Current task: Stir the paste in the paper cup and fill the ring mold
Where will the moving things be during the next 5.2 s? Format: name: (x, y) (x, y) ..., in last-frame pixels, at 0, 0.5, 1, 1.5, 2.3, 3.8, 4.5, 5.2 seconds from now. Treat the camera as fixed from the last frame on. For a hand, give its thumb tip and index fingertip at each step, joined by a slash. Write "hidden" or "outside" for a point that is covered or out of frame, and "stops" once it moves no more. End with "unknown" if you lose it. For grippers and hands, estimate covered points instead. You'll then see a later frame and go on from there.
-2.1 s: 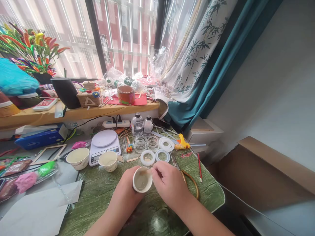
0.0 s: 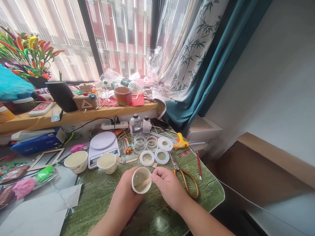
wooden stir stick: (145, 183) (147, 172) (146, 178) (149, 172) (151, 167) (147, 177) (145, 181) (147, 181)
right hand: (152, 175)/(156, 183) (158, 167)/(161, 177) (156, 170)/(158, 180) (161, 168)/(164, 180) (163, 160)/(167, 171) (151, 175)/(158, 182) stops

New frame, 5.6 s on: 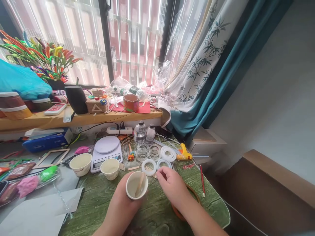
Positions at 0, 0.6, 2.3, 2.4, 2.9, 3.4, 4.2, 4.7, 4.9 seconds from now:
paper cup with paste: (137, 186) (140, 190) (138, 190) (133, 186) (131, 179) (136, 182) (135, 183) (136, 182) (139, 184)
white silicone ring mold: (149, 167) (164, 155) (147, 211) (145, 209) (142, 201) (145, 201) (146, 200) (147, 200) (148, 201)
left hand: (143, 190)/(142, 176) (147, 193)/(145, 180) (141, 194)/(140, 191) (138, 190)/(137, 185) (138, 183)/(135, 173) (142, 187)/(138, 171) (138, 191)/(140, 176) (140, 187)/(140, 172) (140, 190)/(142, 175)
right hand: (157, 173)/(156, 179) (169, 153)/(162, 158) (145, 192)/(139, 193) (145, 194)/(138, 193) (142, 209)/(136, 202) (144, 207)/(141, 210) (147, 207)/(140, 205) (151, 198)/(146, 197) (148, 186)/(150, 187)

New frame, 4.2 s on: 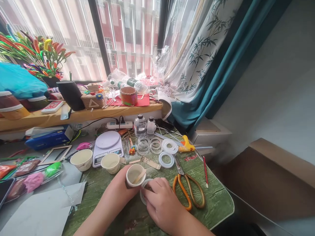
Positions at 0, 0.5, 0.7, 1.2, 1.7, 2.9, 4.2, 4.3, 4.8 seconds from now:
paper cup with paste: (135, 176) (136, 176) (140, 178) (140, 177) (141, 176) (140, 172) stops
wooden stir stick: (139, 177) (139, 177) (143, 178) (144, 177) (147, 174) (146, 171) (143, 173) (144, 170) (149, 164)
left hand: (139, 185)/(141, 170) (141, 181)/(140, 165) (141, 183)/(142, 169) (139, 182)/(142, 169) (138, 183)/(142, 168) (137, 183)/(138, 163) stops
right hand: (148, 199)/(142, 197) (151, 190)/(147, 190) (148, 179)/(151, 180) (150, 173)/(155, 184) (152, 173)/(156, 181) (146, 170)/(148, 178) (149, 166)/(153, 170) (151, 164)/(155, 168) (158, 161)/(160, 170)

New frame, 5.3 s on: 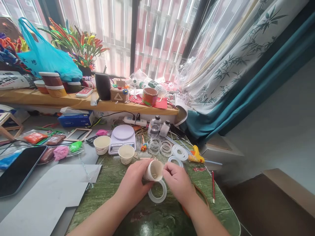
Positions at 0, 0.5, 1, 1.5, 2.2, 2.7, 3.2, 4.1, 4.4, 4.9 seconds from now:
wooden stir stick: (159, 174) (163, 164) (167, 156) (158, 164) (164, 162) (176, 148) (161, 173) (169, 154) (162, 163) (160, 171)
right hand: (162, 172)/(167, 177) (173, 164)/(177, 169) (178, 154)/(182, 159) (165, 165)/(169, 173) (173, 161)/(178, 166) (187, 146)/(190, 154) (165, 171)/(168, 177) (180, 151)/(184, 158) (170, 163)/(172, 171) (164, 171)/(168, 179)

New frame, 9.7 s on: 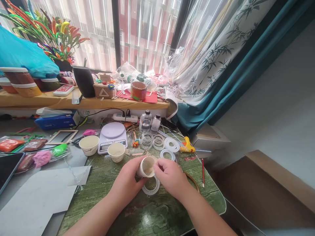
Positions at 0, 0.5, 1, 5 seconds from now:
red sheet: (150, 98) (150, 98) (150, 98) (140, 72)
right hand: (156, 165)/(161, 173) (156, 165)/(161, 174) (157, 165)/(162, 174) (156, 59)/(155, 60)

